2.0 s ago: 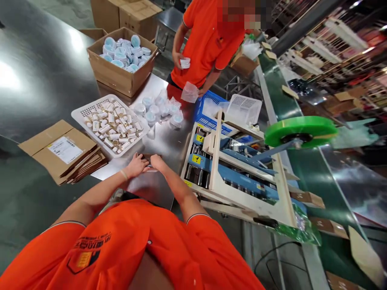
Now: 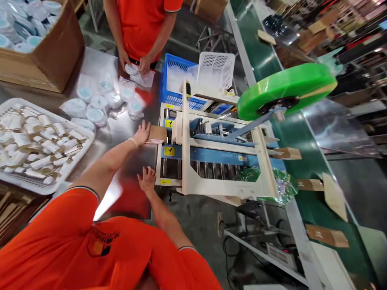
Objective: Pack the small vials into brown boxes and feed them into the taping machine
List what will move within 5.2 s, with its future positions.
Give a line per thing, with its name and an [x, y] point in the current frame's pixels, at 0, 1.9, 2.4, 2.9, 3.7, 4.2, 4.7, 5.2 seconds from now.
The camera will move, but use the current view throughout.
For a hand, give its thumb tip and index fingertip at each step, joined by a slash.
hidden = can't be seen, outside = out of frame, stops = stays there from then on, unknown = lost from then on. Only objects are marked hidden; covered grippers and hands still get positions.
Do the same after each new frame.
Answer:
small brown cardboard box: hidden [102, 197] [108, 200] [107, 200] [89, 193] [94, 189] stops
bagged round blue-white containers: hidden hidden hidden hidden hidden [112, 131] [122, 166] [121, 171]
left hand: [161, 140]/[156, 125] [93, 187]/[91, 198] [107, 185]/[106, 176] [110, 191]/[108, 187] [92, 200]/[76, 183] [92, 201]/[83, 184] [96, 201]/[82, 183] [97, 199]/[83, 176]
right hand: [139, 175]/[142, 168] [121, 192]/[112, 186] [103, 198]/[102, 199] [105, 193]/[104, 182] unknown

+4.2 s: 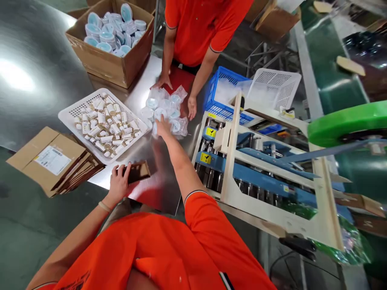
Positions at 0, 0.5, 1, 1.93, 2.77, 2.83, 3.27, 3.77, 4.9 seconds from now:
small brown cardboard box: [138, 172] [138, 172] [139, 171] [139, 172] [136, 168] [136, 169] [138, 170] [138, 170] [212, 141]
bagged round blue-white containers: [159, 127] [161, 159] [160, 163] hidden hidden hidden hidden hidden hidden
left hand: [133, 181]/[130, 164] [137, 182]/[130, 163] [139, 180]/[132, 158] [144, 178]/[145, 174] [142, 177]/[142, 174] [142, 178]/[143, 173] [139, 176]/[140, 167] [136, 170]/[138, 161] [216, 153]/[213, 132]
right hand: [152, 129]/[154, 121] [156, 152]/[158, 152] [159, 164]/[164, 154] [114, 141]/[111, 138] unknown

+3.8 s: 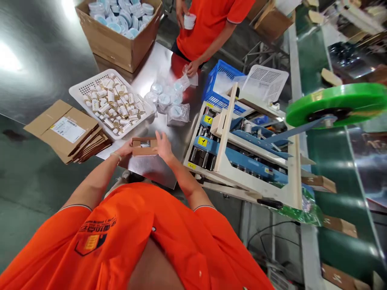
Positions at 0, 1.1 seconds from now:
small brown cardboard box: [145, 147] [211, 126]
left hand: [144, 144]/[144, 139] [214, 136]/[212, 118]
right hand: [154, 148]/[152, 139] [168, 157]/[170, 153]

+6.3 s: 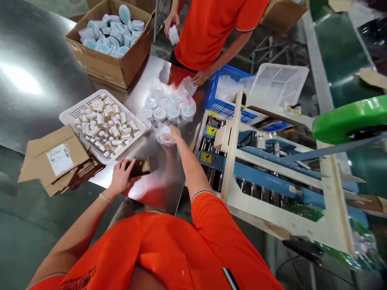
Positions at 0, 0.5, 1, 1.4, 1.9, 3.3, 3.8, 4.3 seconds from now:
small brown cardboard box: [138, 167] [145, 167] [142, 167] [144, 166] [136, 167] [149, 167] [203, 139] hidden
bagged round blue-white containers: [164, 135] [137, 168] [141, 167] [144, 166] hidden hidden hidden hidden
left hand: [135, 176]/[134, 159] [141, 176]/[137, 158] [143, 176]/[145, 171] [143, 175]/[140, 173] [141, 175]/[141, 172] [144, 177]/[138, 158] [194, 146]/[197, 128] [156, 162]/[160, 149]
right hand: [165, 139]/[168, 129] [136, 177]/[138, 168] [121, 147]/[121, 145] [131, 149]/[131, 144] unknown

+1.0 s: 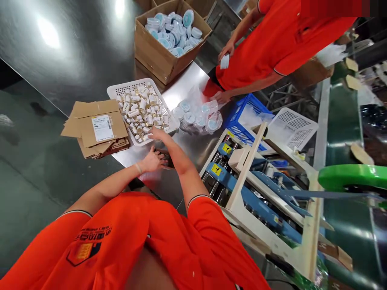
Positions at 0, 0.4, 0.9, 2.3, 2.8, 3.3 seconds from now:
small brown cardboard box: [164, 159] [166, 158] [159, 156] [168, 161] [219, 152] hidden
left hand: [165, 166]/[166, 163] [163, 166]/[160, 163] [162, 165]/[161, 162] [162, 168]/[162, 150] [210, 155]/[217, 141] [181, 158]/[187, 148]
right hand: [151, 135]/[150, 132] [163, 140]/[163, 135] unknown

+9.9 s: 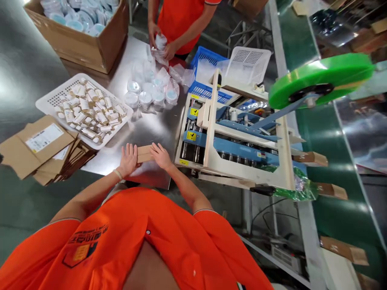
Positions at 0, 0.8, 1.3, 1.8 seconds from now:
small brown cardboard box: [144, 153] [199, 118] hidden hidden
left hand: [142, 163]/[135, 146] [192, 132]/[197, 118] [28, 159]/[20, 159] [39, 158]/[32, 158]
right hand: [153, 155]/[149, 149] [163, 153]/[165, 149] [115, 133]/[112, 132] [66, 134]/[69, 129]

